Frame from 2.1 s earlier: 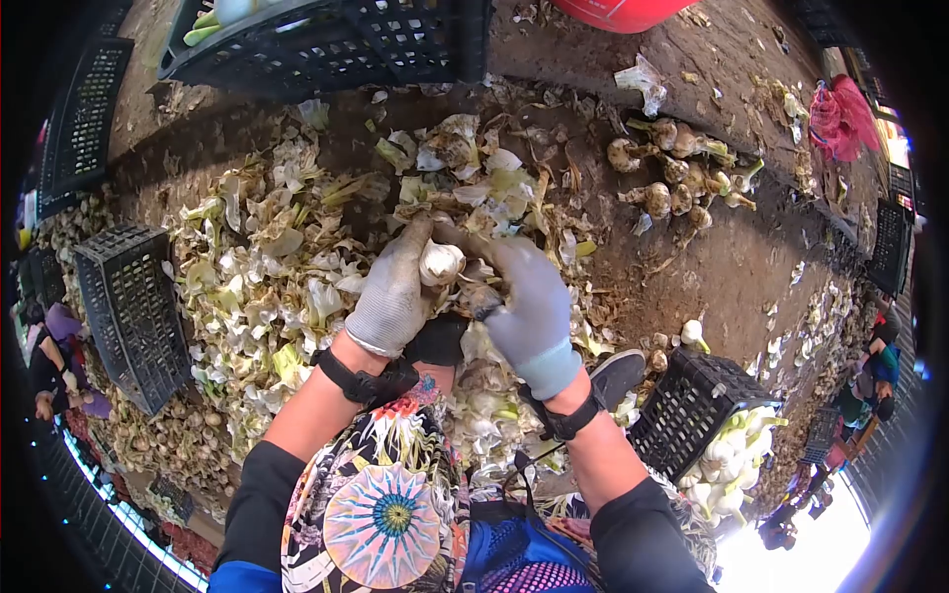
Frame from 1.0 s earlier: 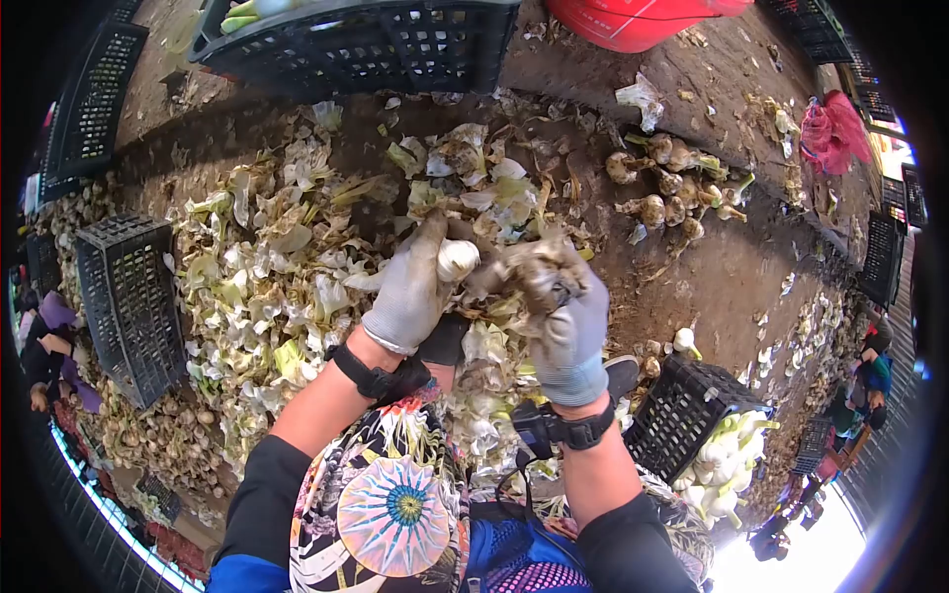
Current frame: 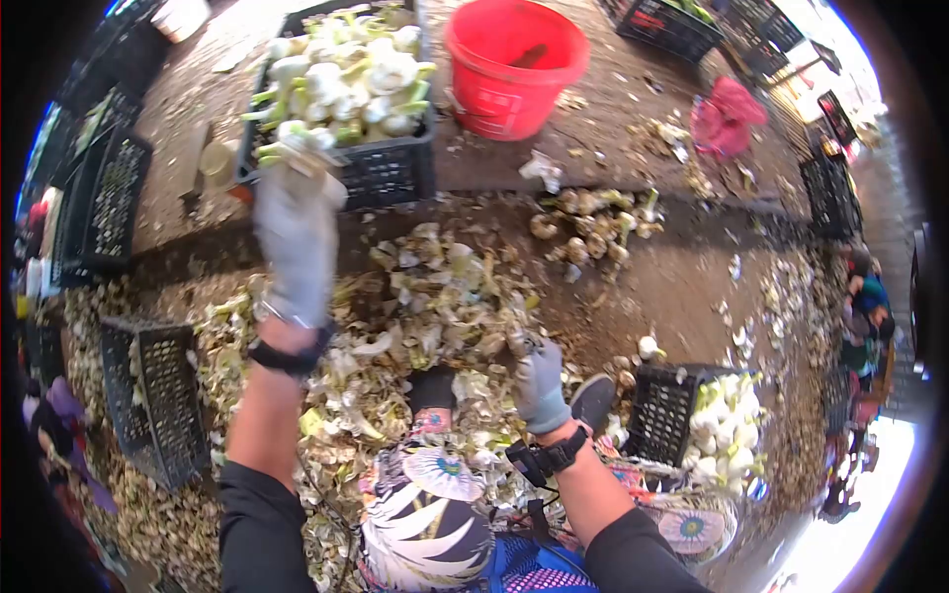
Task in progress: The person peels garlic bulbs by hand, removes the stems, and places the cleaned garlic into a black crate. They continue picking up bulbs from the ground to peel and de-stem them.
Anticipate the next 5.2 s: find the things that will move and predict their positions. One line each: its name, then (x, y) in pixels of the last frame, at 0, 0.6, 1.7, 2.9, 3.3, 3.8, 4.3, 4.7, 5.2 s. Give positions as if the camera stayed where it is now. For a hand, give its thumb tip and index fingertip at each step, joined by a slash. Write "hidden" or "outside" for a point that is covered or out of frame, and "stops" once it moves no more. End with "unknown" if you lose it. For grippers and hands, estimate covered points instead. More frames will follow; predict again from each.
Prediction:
garlic bulb: (575, 251) hidden (472, 304) (458, 349) (459, 348) (485, 320) (506, 326) (527, 321) (521, 323)
left hand: (327, 166)/(321, 152) (425, 266)/(427, 264) (480, 294)/(469, 270) (457, 309)/(473, 328) (454, 317)/(470, 333) (445, 289)/(444, 293) (470, 311)/(465, 296) (440, 320)/(444, 323) (476, 342)/(478, 330)
right hand: (510, 333)/(496, 333) (572, 259)/(566, 232) (497, 294)/(497, 283) (486, 322)/(477, 303) (496, 316)/(495, 285) (506, 307)/(501, 305) (515, 307)/(507, 300) (543, 297)/(534, 300) (538, 295)/(523, 300)

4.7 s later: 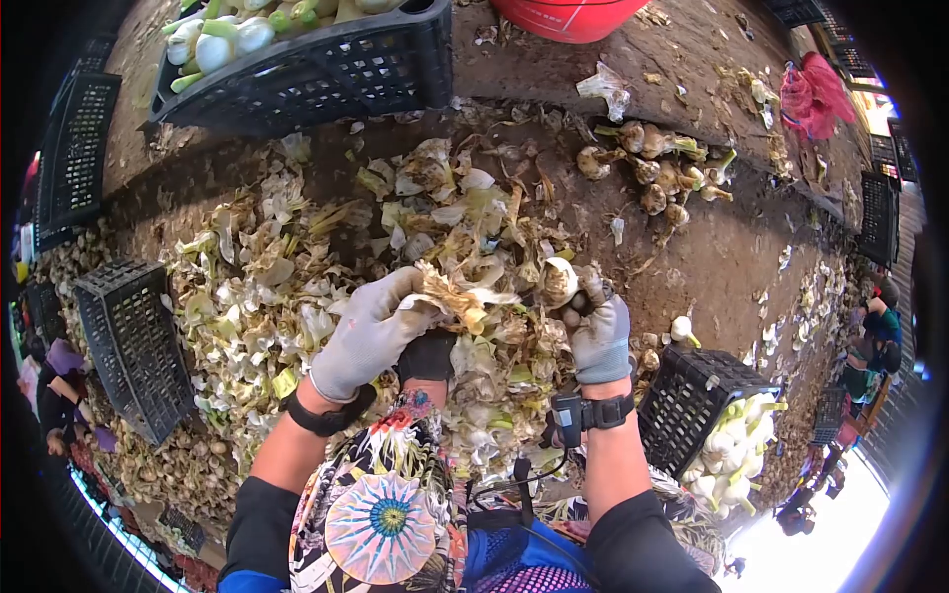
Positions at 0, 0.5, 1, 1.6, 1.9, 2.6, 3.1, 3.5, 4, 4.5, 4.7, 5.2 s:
garlic bulb: (555, 282) (547, 290) (515, 290) (515, 292) (554, 289) (542, 115) hidden hidden hidden hidden hidden hidden
garlic bulb: (593, 162) (593, 162) (593, 162) (593, 162) (593, 162) (593, 162) (593, 162) (593, 162) (491, 243) (480, 258) (472, 263) (470, 274)
left hand: (436, 309)/(443, 306) (486, 341)/(491, 325) (477, 289)/(479, 283) (484, 301)/(476, 300) (427, 267)/(425, 259) (455, 276)/(464, 269) (467, 295)/(480, 238) (426, 236)/(419, 225) (514, 254)/(492, 196) (505, 270)/(473, 219) (502, 279)/(472, 221) (467, 270)/(474, 244)
right hand: (585, 271)/(571, 270) (582, 275)/(559, 276) (540, 305)/(545, 280) (549, 300)/(553, 289) (592, 285)/(570, 273) (633, 112)/(596, 96) (502, 334)/(478, 279) (628, 194)/(635, 164) (534, 223)/(526, 199) (528, 251)/(521, 244) (509, 268)/(518, 251) (508, 269)/(511, 254)

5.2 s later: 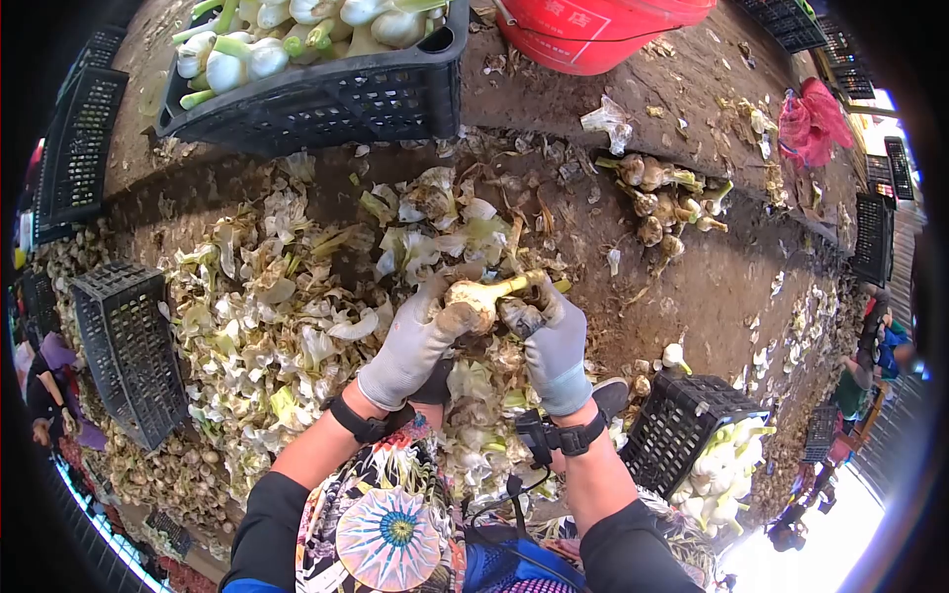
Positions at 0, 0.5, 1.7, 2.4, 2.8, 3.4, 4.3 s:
garlic bulb: (470, 304) (484, 305) (471, 351) (523, 305) (535, 301) (498, 324) (446, 298)
left hand: (471, 307)/(476, 278) (508, 329)/(478, 269) (464, 303)/(492, 330) (435, 333)/(424, 303) (482, 335)/(473, 323) (483, 326)/(488, 292) (417, 282)/(444, 278)
right hand: (508, 303)/(511, 289) (517, 293)/(512, 290) (511, 325)/(506, 274) (551, 302)/(552, 285) (563, 299)/(540, 285) (527, 299)/(519, 297) (482, 327)/(479, 316)

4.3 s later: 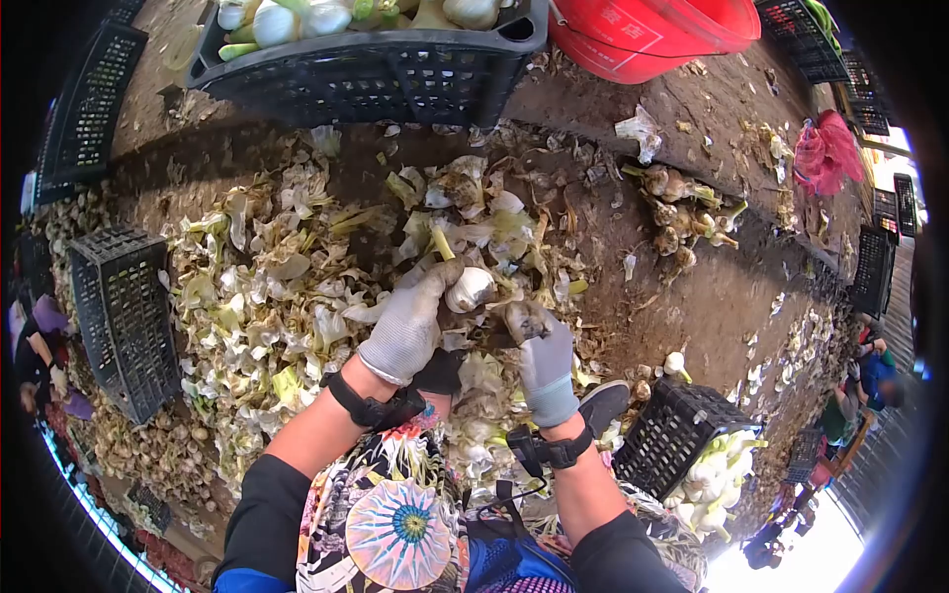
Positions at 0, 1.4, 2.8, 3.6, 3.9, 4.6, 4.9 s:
garlic bulb: (469, 288) hidden (426, 273) outside stops
garlic bulb: (654, 179) (654, 179) (654, 179) (654, 179) (654, 179) (651, 190) (538, 253)
left hand: (449, 269)/(474, 267) (462, 285)/(473, 269) (432, 253)/(442, 230) (572, 327)/(559, 307) (542, 324)/(544, 307) (523, 275)/(517, 251) (548, 284)/(539, 221)
right hand: (505, 320)/(502, 308) (426, 274)/(458, 204) (472, 350)/(461, 323) (548, 310)/(524, 276) (549, 302)/(508, 289) (645, 200)/(650, 180) (560, 257)/(564, 243)

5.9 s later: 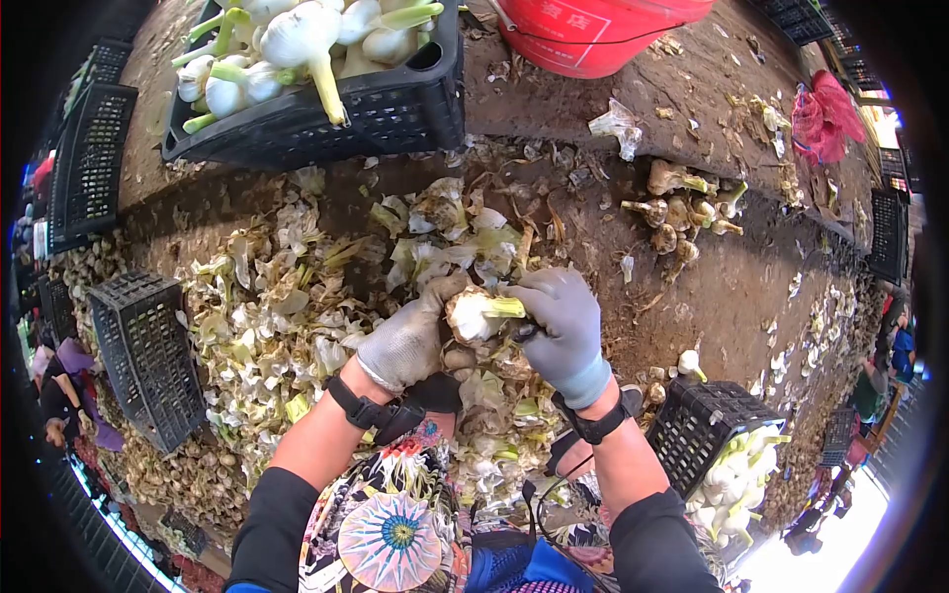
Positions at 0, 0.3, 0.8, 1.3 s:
garlic bulb: (472, 316) (482, 313) (466, 318) (490, 333)
left hand: (454, 277)/(493, 297) (473, 305)/(485, 298) (433, 301)/(490, 298) (473, 292)/(491, 288)
right hand: (529, 320)/(508, 287) (507, 319)/(509, 287) (526, 323)/(533, 277) (522, 331)/(519, 307)

